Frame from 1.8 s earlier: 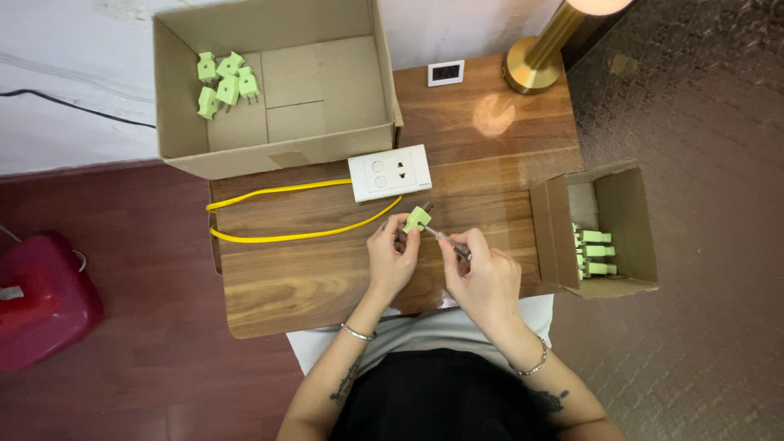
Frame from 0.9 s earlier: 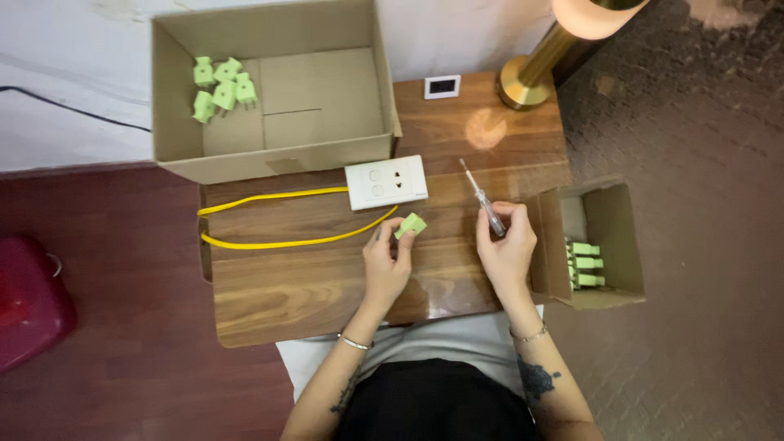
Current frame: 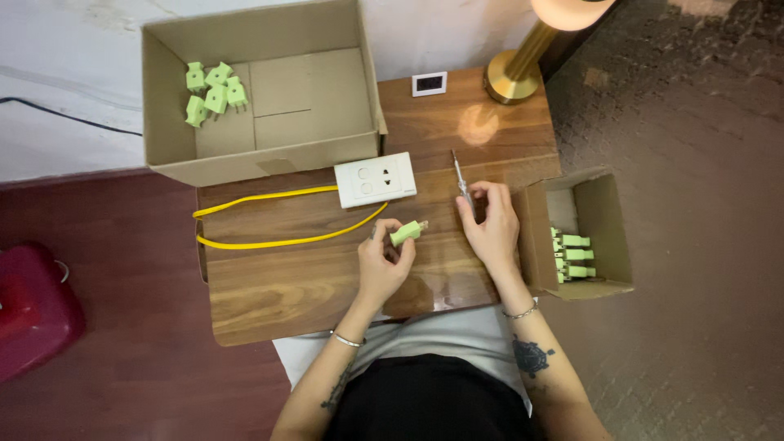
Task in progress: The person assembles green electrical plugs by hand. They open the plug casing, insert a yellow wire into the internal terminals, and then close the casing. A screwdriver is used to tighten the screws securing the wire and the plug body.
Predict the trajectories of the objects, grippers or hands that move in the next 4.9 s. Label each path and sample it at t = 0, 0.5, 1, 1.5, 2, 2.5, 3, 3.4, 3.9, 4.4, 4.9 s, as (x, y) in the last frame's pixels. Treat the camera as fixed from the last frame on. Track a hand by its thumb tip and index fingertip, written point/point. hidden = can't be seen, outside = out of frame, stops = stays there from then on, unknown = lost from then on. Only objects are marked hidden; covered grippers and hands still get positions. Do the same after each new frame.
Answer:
light green plug: (407, 232) (580, 214) (582, 223) (584, 230) stops
light green plug body: (235, 93) (235, 93) (235, 93) (235, 93) (235, 93) (235, 93) (266, 91) (343, 65) (418, 209) (426, 241) (430, 237)
clear-handled screwdriver: (463, 186) (443, 183) (420, 172) (457, 179) (486, 189) (477, 189) stops
left hand: (411, 242)/(402, 232) (563, 227)/(562, 205) (540, 211)/(544, 212) (583, 230)/(589, 239) (457, 182)/(462, 182) (236, 101)/(240, 84) (261, 124)/(244, 97) (316, 126)/(315, 76) (406, 245)/(410, 191) (436, 255)/(416, 225) (428, 247)/(413, 232)
right hand: (458, 201)/(472, 190) (440, 202)/(450, 181) (422, 191)/(426, 171) (462, 194)/(465, 177) (487, 211)/(498, 186) (485, 207)/(489, 192) (481, 209)/(484, 194) (481, 210)/(484, 194) (479, 210)/(484, 194) stops

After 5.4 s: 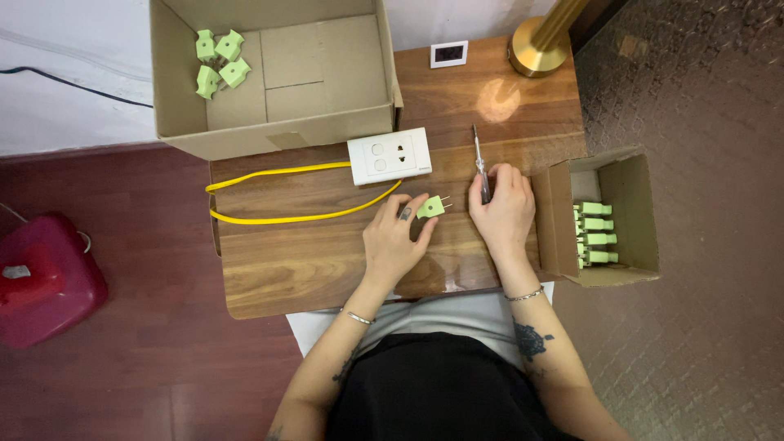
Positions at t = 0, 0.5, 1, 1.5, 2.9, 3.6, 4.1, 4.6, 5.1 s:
clear-handled screwdriver: (480, 164) (481, 166) (473, 196) (455, 190) (443, 201) (444, 196) (443, 203) (438, 193) (438, 198)
right hand: (479, 179)/(491, 178) (485, 181)/(495, 180) (456, 193)/(471, 189) (442, 191)/(450, 182) (447, 201)/(421, 185) (440, 198)/(430, 194) (424, 213)/(438, 198) (442, 196)/(426, 177) (429, 205)/(424, 191)

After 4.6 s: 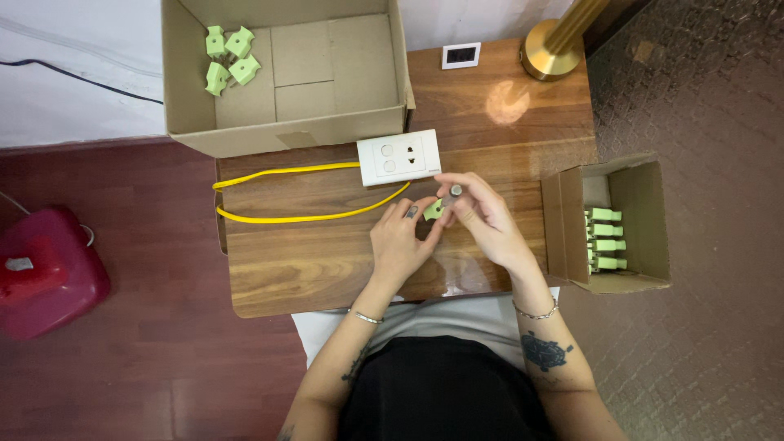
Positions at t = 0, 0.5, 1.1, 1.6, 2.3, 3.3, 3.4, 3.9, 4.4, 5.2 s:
right hand: (455, 200)/(439, 179) (442, 208)/(437, 194) (430, 222)/(438, 207) (452, 204)/(437, 179) (451, 200)/(430, 189) (449, 203)/(430, 184) (439, 212)/(433, 184) (443, 203)/(434, 193) (426, 220)/(436, 202) (430, 214)/(437, 198)

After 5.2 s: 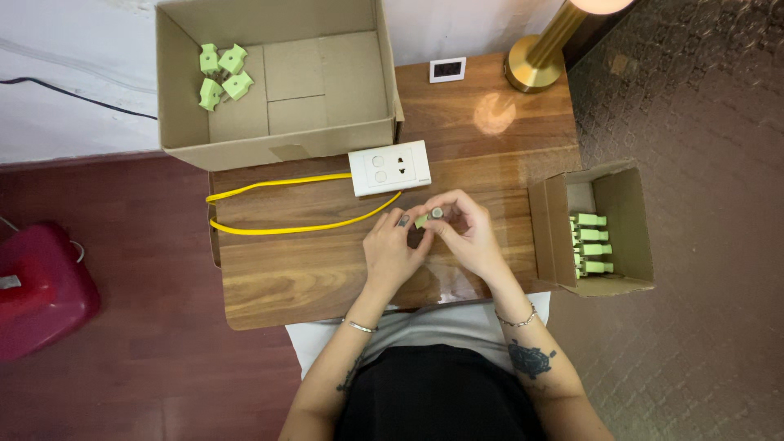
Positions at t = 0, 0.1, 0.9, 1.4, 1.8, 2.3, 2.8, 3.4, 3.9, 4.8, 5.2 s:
light green plug cover: hidden hidden hidden hidden hidden hidden hidden hidden hidden (435, 221) (444, 202)
clear-handled screwdriver: (434, 214) (437, 211) (489, 176) stops
right hand: (421, 223)/(427, 208) (426, 218)/(433, 205) (490, 186)/(504, 195) (482, 192)/(489, 185) (460, 217)/(454, 210) (454, 212)/(450, 201) (455, 210)/(451, 200) (440, 232)/(438, 214) (435, 239)/(435, 219) (441, 232)/(440, 211) (448, 213)/(450, 192)

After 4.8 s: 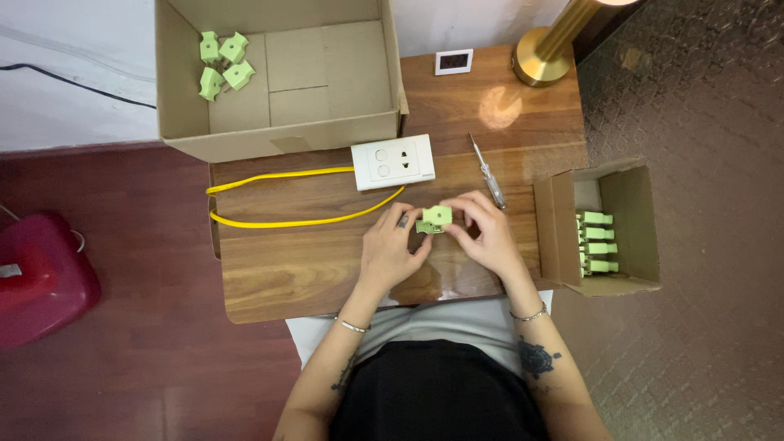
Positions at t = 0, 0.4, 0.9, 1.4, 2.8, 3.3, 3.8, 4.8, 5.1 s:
light green plug cover: (437, 216) (447, 196) (441, 203) (437, 206) (448, 192) stops
small metal prong: hidden (448, 220) (448, 220) (448, 221) (446, 220) (446, 220) (446, 215) (450, 204) (449, 206)
right hand: (443, 227)/(442, 205) (451, 208)/(453, 187) (452, 210)/(443, 195) (452, 212)/(441, 205) (458, 213)/(450, 211) (450, 221)/(448, 220) (454, 216)/(452, 214) stops

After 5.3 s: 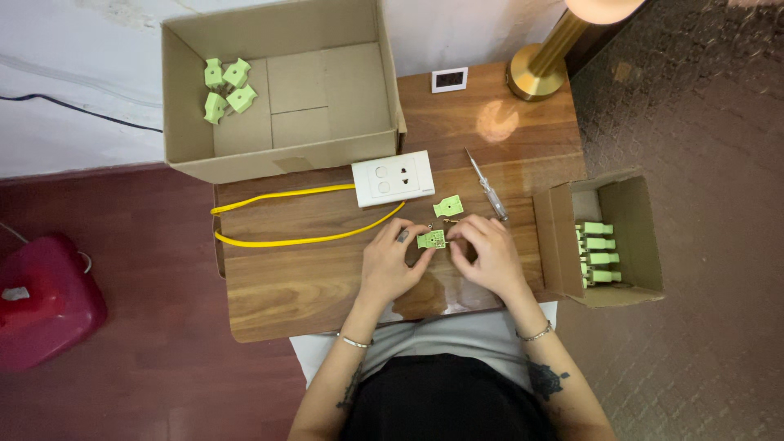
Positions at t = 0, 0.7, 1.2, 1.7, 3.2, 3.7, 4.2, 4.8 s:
small metal prong: (447, 241) (446, 240) (451, 228) (450, 225) hidden hidden hidden hidden
left hand: (431, 253)/(428, 234) (431, 252)/(428, 234) (430, 251)/(428, 233) (431, 250)/(428, 233) (398, 219)/(400, 210) (402, 233)/(406, 234) (412, 240)/(415, 243) (402, 241)/(416, 241)

